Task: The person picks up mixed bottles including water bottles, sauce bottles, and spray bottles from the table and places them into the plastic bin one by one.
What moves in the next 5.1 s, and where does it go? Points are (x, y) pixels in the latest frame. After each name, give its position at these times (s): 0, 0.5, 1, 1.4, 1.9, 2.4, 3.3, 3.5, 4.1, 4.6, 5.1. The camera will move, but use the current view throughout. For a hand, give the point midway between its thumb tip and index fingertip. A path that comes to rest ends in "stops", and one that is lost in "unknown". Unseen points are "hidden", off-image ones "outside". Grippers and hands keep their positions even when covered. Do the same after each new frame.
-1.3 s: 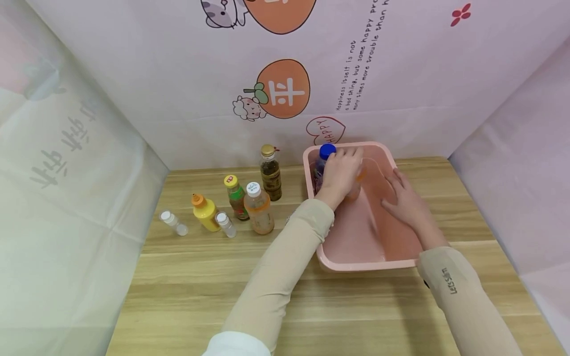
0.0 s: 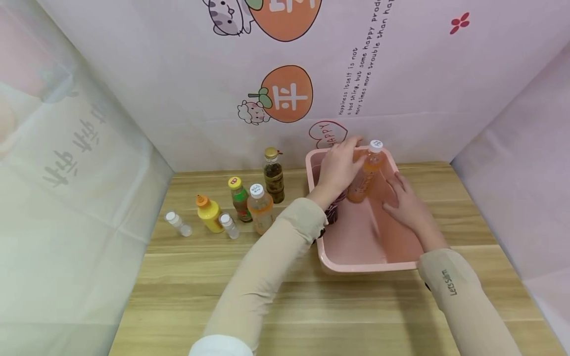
left hand: (370, 147) (362, 146) (335, 152) (299, 156) (269, 166) (261, 180) (265, 185) (265, 186) (264, 185) (263, 180) (263, 169)

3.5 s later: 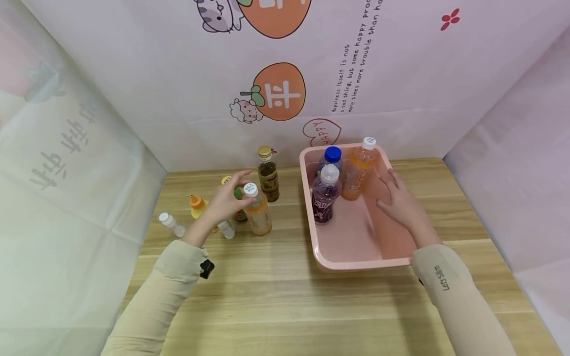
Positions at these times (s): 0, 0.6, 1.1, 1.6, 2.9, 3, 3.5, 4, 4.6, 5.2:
orange drink bottle with white cap: (256, 211) (257, 211) (255, 210) (256, 206) (272, 179) (274, 179) (294, 180) (326, 185) (348, 196) (354, 209)
left hand: (259, 185) (258, 185) (256, 179) (256, 168) (276, 134) (279, 133) (304, 130) (335, 135) (364, 151) (378, 169)

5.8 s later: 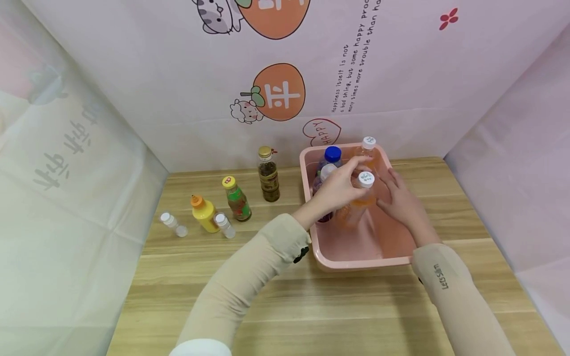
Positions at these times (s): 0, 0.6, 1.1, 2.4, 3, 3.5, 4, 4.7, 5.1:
orange drink bottle with white cap: (354, 207) (354, 206) (354, 204) (353, 199) (352, 198) stops
left hand: (376, 173) (375, 176) (374, 171) (371, 171) (372, 167) (370, 156) (345, 136) (306, 129) (287, 132)

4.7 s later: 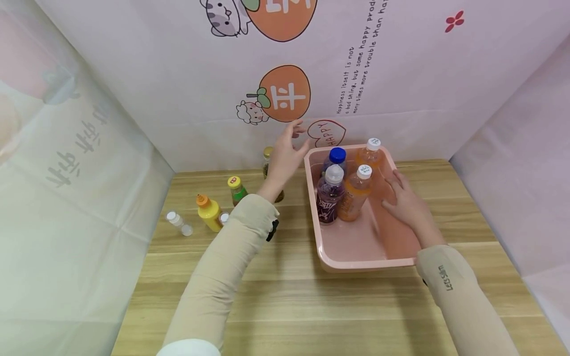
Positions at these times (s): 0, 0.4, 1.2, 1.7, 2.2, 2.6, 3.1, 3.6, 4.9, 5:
amber bottle with gold cap: (268, 168) (268, 168) (268, 168) (278, 177) (278, 176) (277, 178) (275, 183) (274, 188) hidden hidden
left hand: (312, 130) (292, 133) (274, 145) (278, 147) (278, 148) (279, 152) (279, 155) (274, 156) (280, 115) (284, 113)

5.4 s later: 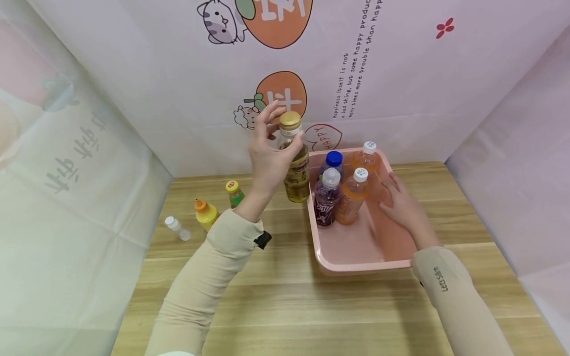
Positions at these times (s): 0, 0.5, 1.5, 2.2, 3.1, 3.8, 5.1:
amber bottle with gold cap: (295, 161) (322, 173) (355, 204) (346, 215) (331, 219) stops
left hand: (296, 118) (329, 126) (379, 171) (367, 187) (348, 193) (348, 199) (321, 182)

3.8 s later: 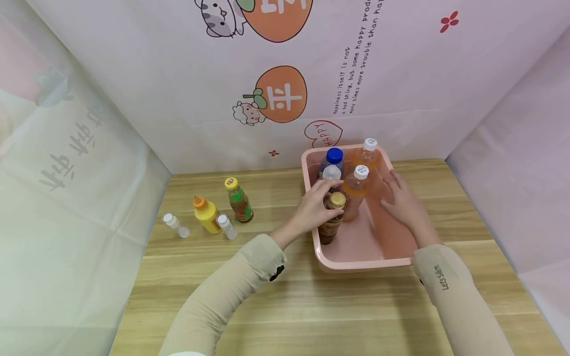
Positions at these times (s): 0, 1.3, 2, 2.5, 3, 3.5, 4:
left hand: (348, 197) (321, 180) (272, 165) (251, 169) (242, 173) (239, 175) (238, 177)

